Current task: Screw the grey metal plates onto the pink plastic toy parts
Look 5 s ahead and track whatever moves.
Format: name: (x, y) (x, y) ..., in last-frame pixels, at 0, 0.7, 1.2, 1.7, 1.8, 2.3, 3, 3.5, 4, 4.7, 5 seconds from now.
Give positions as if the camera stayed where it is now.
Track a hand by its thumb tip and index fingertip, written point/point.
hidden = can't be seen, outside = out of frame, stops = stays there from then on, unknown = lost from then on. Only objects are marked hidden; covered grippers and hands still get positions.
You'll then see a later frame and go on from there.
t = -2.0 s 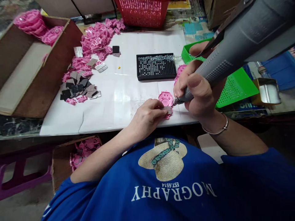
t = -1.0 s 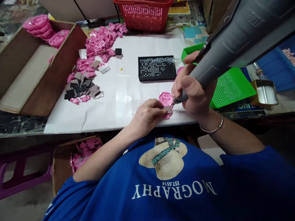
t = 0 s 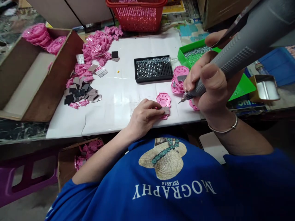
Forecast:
grey electric screwdriver: (247, 44) (222, 48) (216, 51) (226, 43) (226, 40) hidden outside outside (288, 38) (213, 68) (210, 70)
right hand: (201, 66)/(209, 40) (177, 80)/(184, 57) (173, 83)/(180, 59) (165, 93)/(171, 81) (162, 98)/(168, 88) (235, 46)/(248, 12) (256, 32)/(275, 17) (256, 31)/(266, 23) (286, 13)/outside (179, 87)/(185, 63) (179, 87)/(186, 62)

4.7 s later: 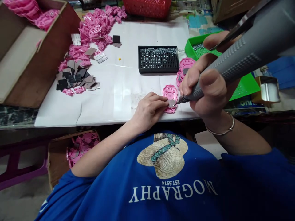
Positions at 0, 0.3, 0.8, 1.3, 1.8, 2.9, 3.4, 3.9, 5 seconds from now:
grey electric screwdriver: (244, 52) (241, 54) (240, 54) (245, 55) hidden outside outside outside outside
right hand: (198, 75)/(207, 47) (198, 75)/(209, 45) (196, 75)/(206, 49) (183, 87)/(193, 68) unknown

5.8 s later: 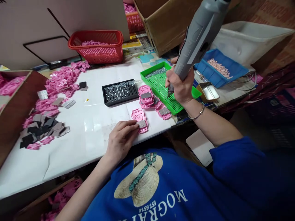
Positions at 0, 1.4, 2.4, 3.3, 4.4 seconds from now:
grey electric screwdriver: (196, 42) (170, 79) (130, 94) (134, 88) (186, 34)
left hand: (138, 130)/(141, 127) (136, 131)/(135, 118) (136, 131)/(135, 122) (136, 130)/(135, 120) (137, 131)/(133, 117)
right hand: (166, 72)/(173, 62) (153, 75)/(154, 57) (115, 121)/(115, 101) (110, 128)/(117, 111) (161, 67)/(168, 64)

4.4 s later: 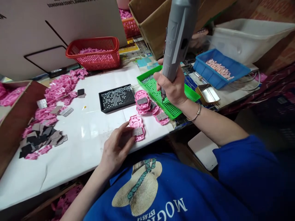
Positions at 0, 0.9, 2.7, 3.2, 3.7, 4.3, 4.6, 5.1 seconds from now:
grey electric screwdriver: (177, 38) (181, 41) (137, 73) (168, 52) (193, 49) (144, 22) stops
pink toy part with grey plate: (137, 128) (137, 128) (129, 135) (129, 133) (92, 138) (89, 139) (88, 140) (85, 144)
pink toy part with grey plate: (142, 99) (142, 99) (142, 99) (142, 99) (142, 99) (128, 112) (104, 135) (100, 138)
pink toy part with dark grey plate: hidden hidden hidden hidden hidden hidden (133, 116) (129, 121)
black screw tray: (117, 98) (117, 98) (117, 98) (117, 98) (117, 98) (107, 102) stops
left hand: (134, 138)/(130, 124) (133, 138)/(129, 124) (134, 137)/(126, 117) (133, 138)/(118, 115) (90, 147)/(91, 139) (103, 145)/(99, 133) (98, 146)/(98, 133) (120, 145)/(110, 127)
right hand: (153, 73)/(162, 70) (152, 76)/(162, 69) (90, 129)/(100, 113) (115, 82)/(124, 66) (140, 116)/(131, 98) (133, 125)/(128, 119) (106, 151)/(101, 140) (131, 133)/(128, 121)

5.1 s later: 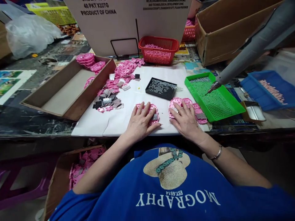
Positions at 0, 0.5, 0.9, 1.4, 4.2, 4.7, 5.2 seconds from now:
pink toy part with grey plate: (138, 114) (133, 114) (129, 115) (128, 118) stops
pink toy part with grey plate: (148, 114) (146, 114) (141, 114) (138, 117) stops
pink toy part with dark grey plate: (175, 109) (178, 109) (168, 115) (168, 115) (162, 115) stops
pink toy part with dark grey plate: (187, 107) (188, 109) (178, 112) (176, 113) stops
pink toy part with grey plate: (200, 114) (202, 115) (198, 114) (191, 114) (189, 116) stops
handful of small pink pieces: hidden hidden hidden hidden (168, 47) (170, 45) (172, 43)
left hand: (159, 125)/(155, 109) (158, 127)/(154, 108) (157, 127)/(156, 113) (168, 126)/(168, 114) (130, 110)/(130, 104) stops
right hand: (171, 119)/(170, 109) (172, 121)/(173, 107) (171, 129)/(166, 116) (175, 127)/(177, 111) (160, 38)/(161, 41) unknown

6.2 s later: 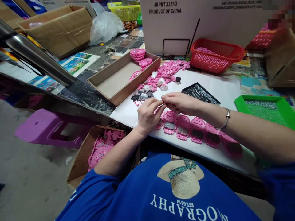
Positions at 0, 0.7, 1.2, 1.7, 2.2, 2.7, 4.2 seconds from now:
left hand: (166, 106)/(165, 104) (162, 101)/(162, 103) (164, 118)/(161, 112) (165, 119)/(164, 115) (166, 120)/(163, 117) (166, 120)/(163, 118) (157, 108)/(157, 105)
right hand: (159, 97)/(167, 103) (160, 99)/(163, 102) (161, 100)/(165, 102) (160, 106)/(164, 108) (156, 105)/(164, 106) unknown

